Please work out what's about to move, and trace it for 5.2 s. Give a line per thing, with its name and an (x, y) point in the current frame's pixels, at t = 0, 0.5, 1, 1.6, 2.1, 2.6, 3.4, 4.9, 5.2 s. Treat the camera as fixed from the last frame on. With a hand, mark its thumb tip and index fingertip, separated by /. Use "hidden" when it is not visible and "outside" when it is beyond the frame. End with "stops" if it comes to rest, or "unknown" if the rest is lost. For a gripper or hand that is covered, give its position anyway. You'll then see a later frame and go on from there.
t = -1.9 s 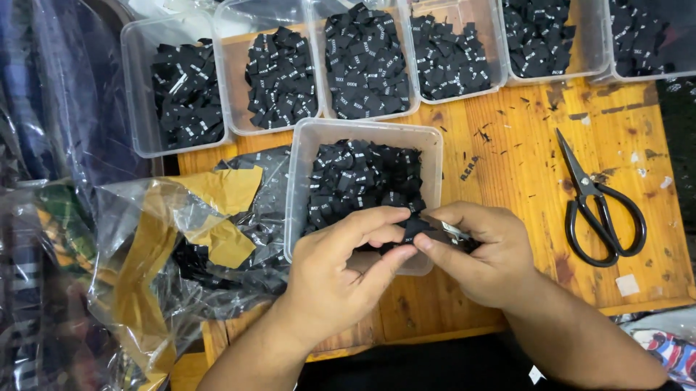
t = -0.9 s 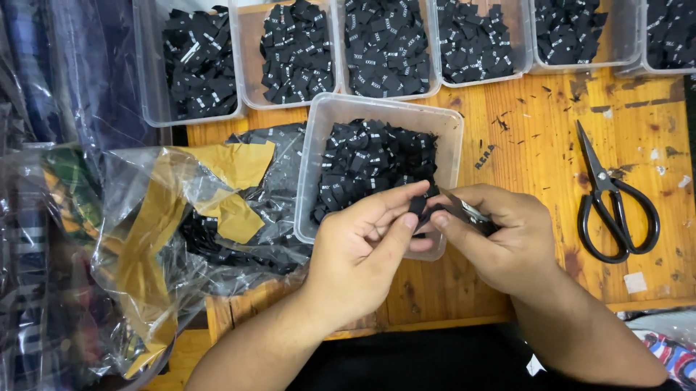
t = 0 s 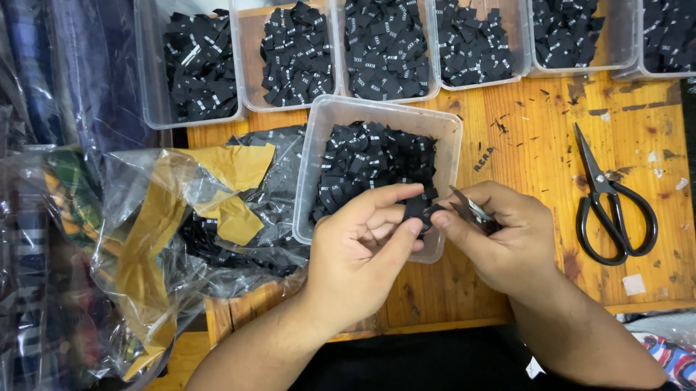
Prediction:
black size label strip: (420, 210) (420, 206) (422, 210) (419, 209) (415, 208) (422, 214) (415, 219) (428, 222) (425, 224)
small metal thread snips: (475, 211) (490, 203) (484, 208) (480, 208) (469, 211) (490, 202) (470, 224) (472, 216) (484, 208)
left hand: (416, 225)/(420, 187) (411, 221)/(408, 202) (413, 224)/(421, 198) (419, 227)/(418, 208) (413, 227)/(413, 208) (431, 242)/(421, 213) (413, 227)/(408, 215) (421, 236)/(424, 226) (433, 246)/(432, 216)
right hand: (438, 216)/(444, 208) (458, 200)/(461, 201) (450, 211)/(453, 192) (452, 203)/(449, 192) (446, 213)/(441, 210) (458, 205)/(455, 193) (439, 227)/(444, 217) (441, 226)/(442, 209) (454, 217)/(455, 215)

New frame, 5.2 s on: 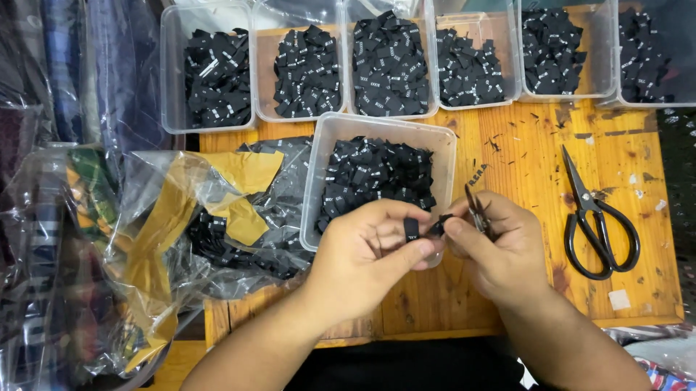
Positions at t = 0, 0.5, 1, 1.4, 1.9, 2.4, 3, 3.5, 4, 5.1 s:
black size label strip: (424, 229) (421, 226) (422, 224) (422, 228) (426, 236) (435, 245) (425, 235) (427, 237) (423, 239) (395, 228)
small metal thread snips: (478, 216) (477, 217) (468, 225) (470, 226) (473, 227) (477, 229) (480, 224) (477, 223) (469, 226) (479, 246)
left hand: (431, 248)/(431, 221) (414, 230)/(415, 203) (416, 237)/(418, 201) (422, 239)/(423, 209) (418, 234)/(427, 217) (427, 245)/(430, 236) (418, 234)/(416, 214) (420, 243)/(420, 230) (422, 246)/(419, 245) (371, 216)/(407, 192)
right hand: (451, 224)/(452, 223) (454, 228)/(453, 224) (442, 229)/(441, 227) (440, 234)/(442, 226) (442, 235)/(440, 226) (448, 235)/(445, 231) (454, 234)/(450, 227) (451, 235)/(447, 229) (444, 240)/(439, 218) (444, 242)/(447, 234)

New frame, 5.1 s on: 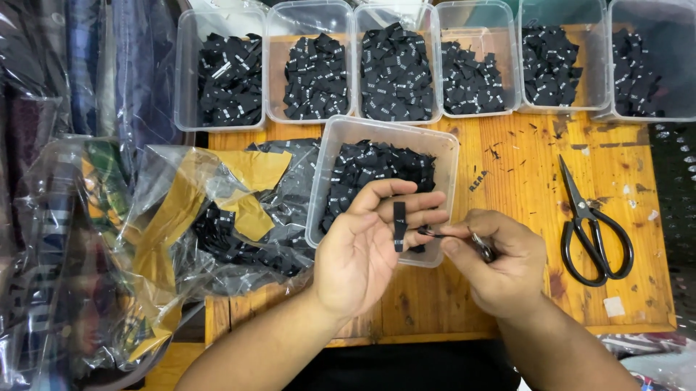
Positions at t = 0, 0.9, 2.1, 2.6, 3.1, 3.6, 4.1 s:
black size label strip: (400, 226) (402, 221) (407, 219) (418, 222) (431, 228) (432, 239) (423, 236)
small metal thread snips: (481, 245) (424, 262) (428, 260) (477, 240) (481, 244) (478, 246) (468, 243)
left hand: (378, 212)/(412, 191) (360, 223)/(406, 179) (370, 231)/(409, 179) (409, 239)/(427, 196) (422, 233)/(423, 225) (425, 244)/(422, 229) (421, 242)/(422, 225)
right hand: (446, 241)/(449, 233) (399, 259)/(408, 235) (404, 258)/(414, 235) (446, 233)/(443, 224) (450, 235)/(447, 227) (450, 238)/(446, 230) (441, 239)/(439, 232)

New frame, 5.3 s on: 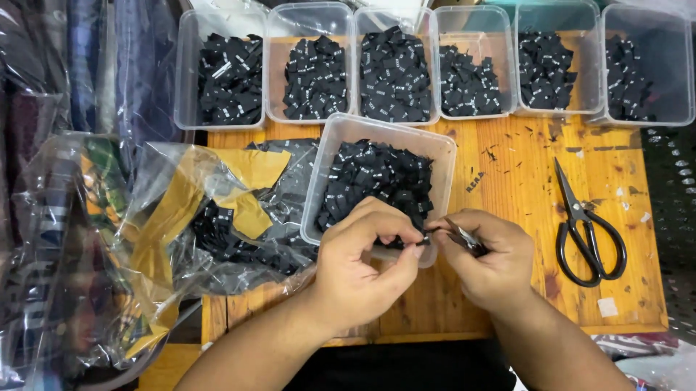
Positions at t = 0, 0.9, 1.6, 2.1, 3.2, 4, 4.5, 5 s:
left hand: (416, 243)/(416, 240) (416, 236)/(420, 230) (424, 245)/(422, 233) (422, 239)/(425, 228) (419, 235)/(426, 225) (428, 249)/(443, 215) stops
right hand: (438, 232)/(434, 227) (433, 241)/(432, 237) (436, 250)/(438, 238) (433, 250)/(439, 240) (436, 247)/(439, 244) stops

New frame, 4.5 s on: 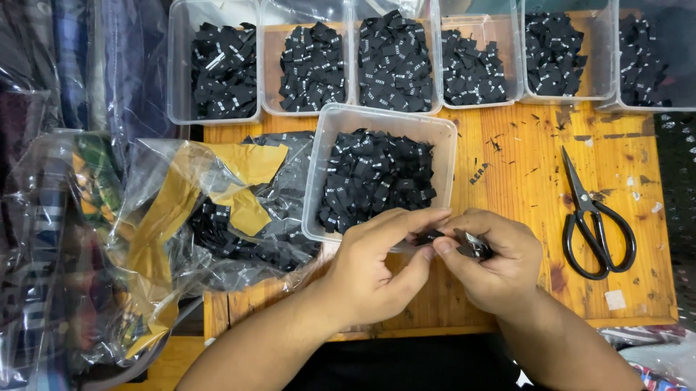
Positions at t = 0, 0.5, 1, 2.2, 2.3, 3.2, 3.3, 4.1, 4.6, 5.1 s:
black size label strip: (430, 235) (433, 233) (432, 233) (421, 240) (421, 241) (421, 240) (421, 241) (416, 245) (426, 238) (426, 232)
small metal thread snips: (469, 244) (471, 242) (470, 241) (462, 249) (462, 250) (459, 250) (460, 250) (453, 256) (467, 242) (475, 230)
left hand: (431, 247)/(446, 211) (429, 243)/(442, 214) (426, 241)/(442, 213) (411, 250)/(447, 223) (412, 249)/(448, 223) (417, 251)/(447, 223) (419, 251)/(447, 223) (420, 255)/(443, 223) (426, 251)/(441, 218) (420, 245)/(424, 194)
right hand: (438, 245)/(444, 235) (437, 240)/(442, 234) (437, 239)/(443, 234) (432, 246)/(438, 237) (431, 247)/(436, 237) (428, 248)/(435, 239) (429, 248)/(435, 239) (421, 255)/(428, 247) (434, 244)/(440, 244) (444, 232)/(437, 223)

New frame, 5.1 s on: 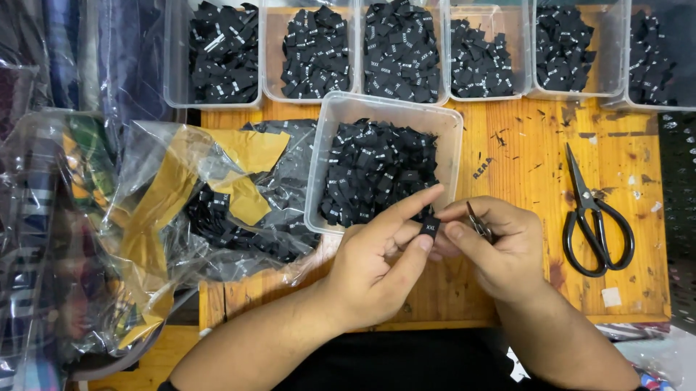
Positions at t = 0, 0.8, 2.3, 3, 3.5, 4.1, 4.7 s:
black size label strip: (431, 226) (426, 222) (445, 196) (441, 209) (434, 199) (412, 205) (407, 206)
small metal thread snips: (480, 225) (474, 224) (494, 194) (499, 198) (486, 187) (441, 220) (435, 220)
left hand: (425, 239)/(431, 187) (429, 235)/(437, 191) (444, 220)/(442, 211) (429, 194)/(438, 195) (434, 206)/(427, 216) (404, 202)/(407, 218) (405, 204)/(410, 215)
right hand: (448, 226)/(441, 217) (441, 229)/(436, 213) (454, 200)/(456, 200) (461, 201)/(466, 206) (477, 202)/(457, 191) (445, 229)/(418, 209) (441, 232)/(420, 208)

